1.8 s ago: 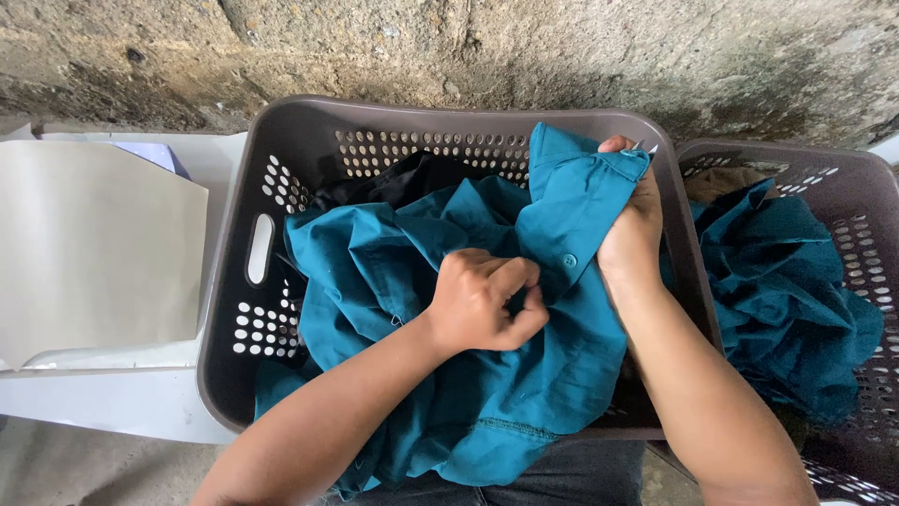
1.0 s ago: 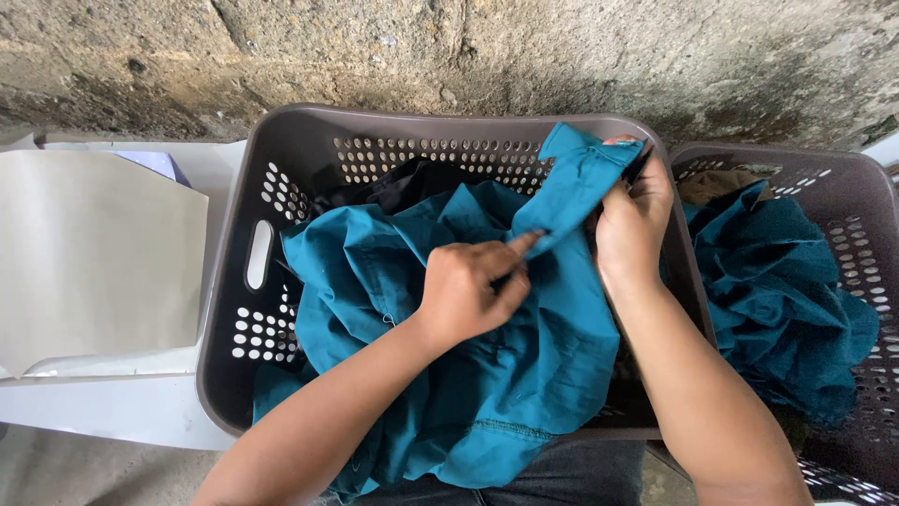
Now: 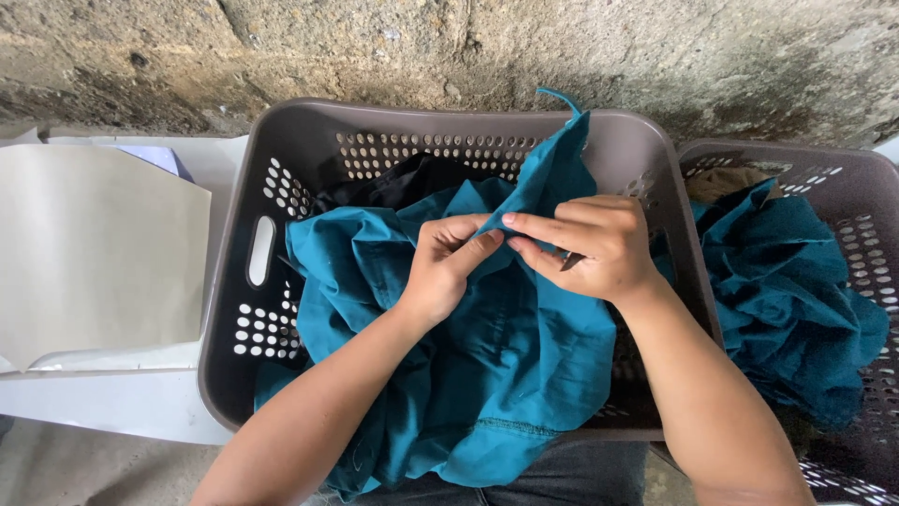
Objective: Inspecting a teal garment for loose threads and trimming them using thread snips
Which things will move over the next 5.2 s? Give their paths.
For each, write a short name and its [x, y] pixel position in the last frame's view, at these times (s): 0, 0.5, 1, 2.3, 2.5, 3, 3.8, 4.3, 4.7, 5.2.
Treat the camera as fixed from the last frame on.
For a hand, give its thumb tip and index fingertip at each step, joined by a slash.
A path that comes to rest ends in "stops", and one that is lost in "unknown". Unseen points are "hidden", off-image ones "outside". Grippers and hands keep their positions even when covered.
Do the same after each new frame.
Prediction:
teal shirt: [466, 330] [465, 329] [466, 331] [460, 310] [467, 302] [462, 314] [446, 309] [438, 326] [435, 319] [432, 320]
black thread snips: [569, 260] [577, 250] [586, 225] [586, 178] [661, 147] [654, 165] [609, 179] [589, 197] [579, 209] [594, 226]
left hand: [504, 228]/[519, 222] [513, 238]/[525, 230] [522, 240]/[536, 238] [344, 127]/[362, 160] [369, 128]/[367, 140] [551, 287]/[473, 278] [466, 182]/[398, 140] [537, 259]/[521, 188] [518, 238]/[511, 186] [532, 259]/[538, 193]
right hand: [518, 227]/[499, 218] [519, 224]/[517, 228] [531, 204]/[529, 201] [555, 185]/[557, 167] [624, 139]/[621, 128] [615, 153]/[620, 139] [555, 181]/[564, 166] [547, 197]/[547, 184] [531, 206]/[535, 189] [551, 213]/[545, 228]

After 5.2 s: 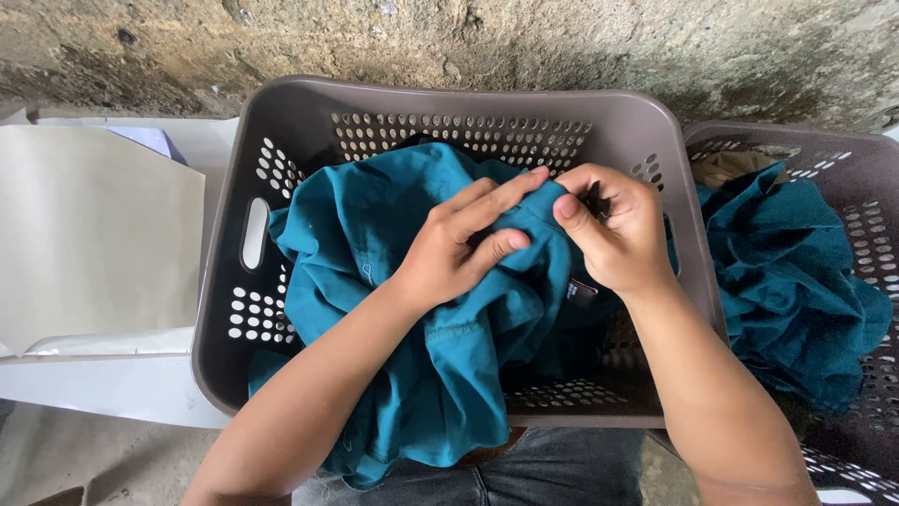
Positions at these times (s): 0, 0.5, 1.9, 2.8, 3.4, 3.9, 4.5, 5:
black thread snips: [597, 205] [583, 200] [535, 202] [556, 208] [570, 213] [613, 185] [664, 153] [652, 155]
left hand: [532, 239]/[539, 169] [532, 234]/[518, 199] [512, 213]/[493, 217] [511, 214]/[492, 219] [514, 224]/[505, 213] [528, 239]/[501, 174] [472, 208]/[469, 178] [462, 186]/[459, 208]
right hand: [553, 191]/[547, 207] [526, 209]/[541, 201] [519, 204]/[520, 183] [512, 198]/[513, 191] [503, 212]/[511, 176] [624, 153]/[577, 177] [607, 130]/[636, 117] [609, 133]/[621, 127]

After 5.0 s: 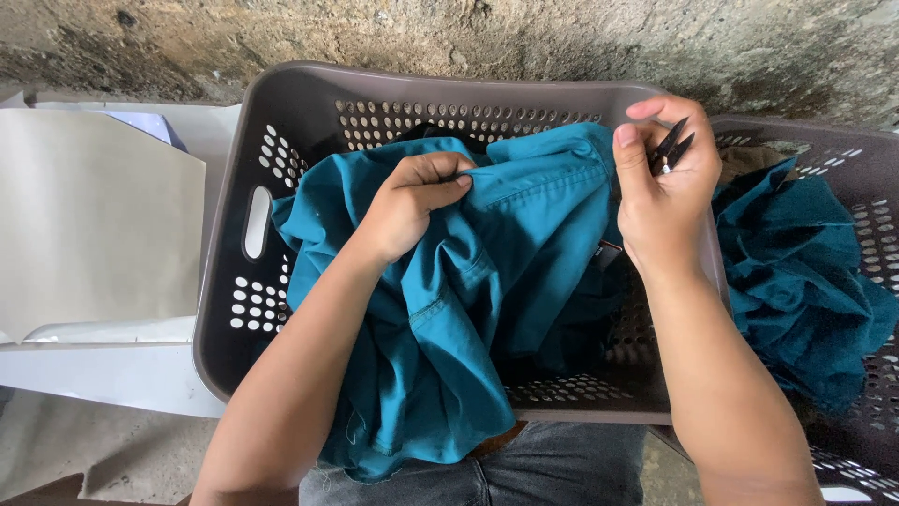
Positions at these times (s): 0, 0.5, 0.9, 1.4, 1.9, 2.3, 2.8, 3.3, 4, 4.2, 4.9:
black thread snips: [669, 149] [650, 158] [619, 216] [575, 227] [566, 209] [532, 221] stops
left hand: [470, 178]/[467, 200] [504, 229]/[513, 222] [499, 223]/[512, 216] [492, 206]/[509, 209] [492, 202]/[506, 207] [496, 205]/[508, 212] [501, 203]/[512, 213] [498, 200]/[508, 212] stops
right hand: [625, 125]/[637, 119] [602, 133]/[615, 130] [537, 193]/[547, 188] [531, 197]/[530, 205] [553, 218]/[550, 194] [521, 233]/[523, 218] [520, 228]/[532, 225] stops

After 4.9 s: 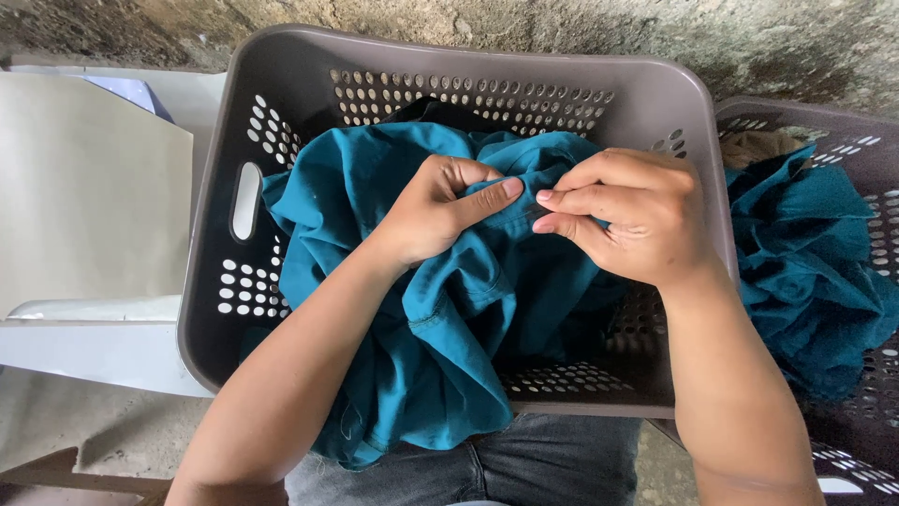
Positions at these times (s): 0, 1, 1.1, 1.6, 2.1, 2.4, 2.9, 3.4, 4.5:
black thread snips: [542, 212] [563, 239] [571, 233] [576, 227] [567, 199] [551, 213] [544, 210] [577, 206] [620, 178]
left hand: [508, 182]/[513, 203] [505, 176]/[515, 202] [502, 177]/[512, 202] [496, 176]/[509, 198] [511, 190]/[515, 199] [507, 186]/[517, 199] [506, 187]/[516, 199] [505, 187]/[514, 202] [480, 166]/[505, 165]
right hand: [533, 212]/[548, 213] [517, 212]/[520, 213] [527, 208]/[527, 208] [521, 205]/[523, 207] [555, 205]/[549, 186] [534, 224]/[540, 208] [535, 211]/[546, 214] [539, 213]/[550, 199] [545, 213]/[564, 146]

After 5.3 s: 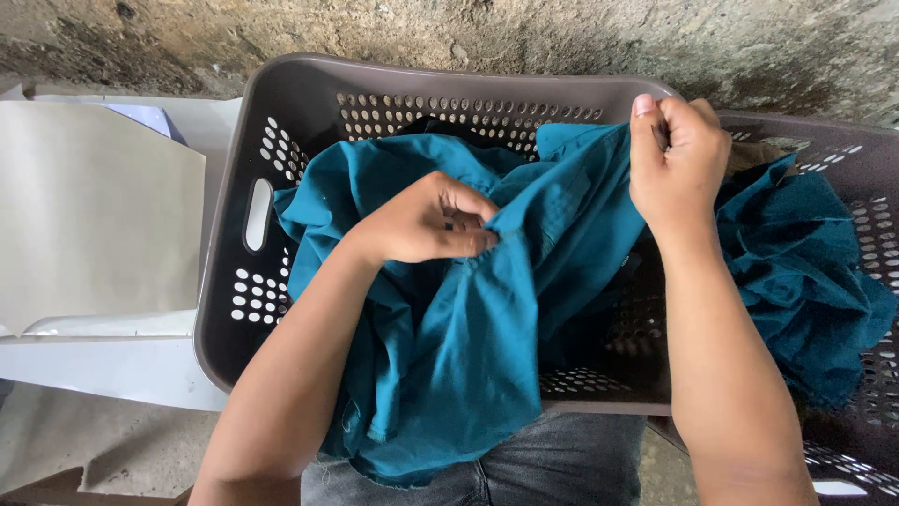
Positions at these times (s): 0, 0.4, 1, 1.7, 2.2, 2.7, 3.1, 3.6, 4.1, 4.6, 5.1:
teal shirt: [457, 288] [453, 297] [463, 299] [371, 242] [386, 246] [421, 259] [411, 331] [412, 335] [411, 330] [393, 332] [405, 332]
black thread snips: [662, 136] [606, 179] [634, 171] [636, 163] [644, 153] [672, 142] [605, 232] [366, 303] [633, 296] [459, 493] [510, 427]
loose white thread: hidden hidden hidden hidden [295, 176] [295, 176] [295, 176] [459, 199] [615, 221] [395, 488] [451, 432]
left hand: [500, 244]/[511, 243] [488, 220]/[507, 218] [535, 247]/[517, 149] [225, 270]/[231, 252] [104, 291]/[221, 233] [316, 348]/[306, 312] [366, 470]/[367, 435] [334, 473]/[394, 404] [301, 448]/[387, 386] [228, 429]/[306, 389] [418, 485]/[425, 439]
right hand: [646, 101]/[651, 146] [546, 172]/[556, 157] [613, 117]/[612, 140] [617, 130]/[607, 149] [630, 113]/[648, 163] [664, 107]/[669, 147] [534, 221]/[534, 221] [350, 305]/[341, 298] [646, 224]/[625, 227] [403, 489]/[417, 445] [452, 383]/[474, 388]

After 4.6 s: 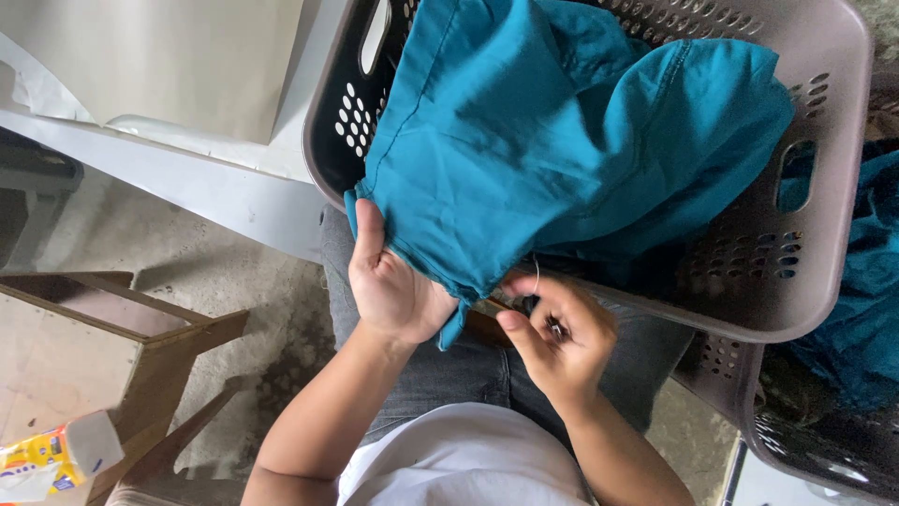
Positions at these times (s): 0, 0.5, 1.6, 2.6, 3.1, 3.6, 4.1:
teal shirt: [548, 148] [559, 151] [560, 157] [564, 160] [567, 160] stops
black thread snips: [553, 326] [643, 266] [629, 293] [643, 297] [650, 294] [665, 291] [619, 361]
loose white thread: [535, 274] [642, 212] [601, 242] [617, 244] [623, 240] [644, 233] hidden
left hand: [358, 203]/[450, 177] [520, 306]/[539, 266] [488, 278]/[504, 299] [505, 319]/[522, 308] [530, 320]/[533, 322] [566, 328]/[556, 330] [560, 329]/[544, 315]
right hand: [500, 308]/[520, 278] [595, 212]/[613, 225] [574, 251]/[590, 258] [595, 260]/[609, 265] [596, 258]/[609, 265] [618, 249]/[628, 253] [571, 332]/[576, 296]

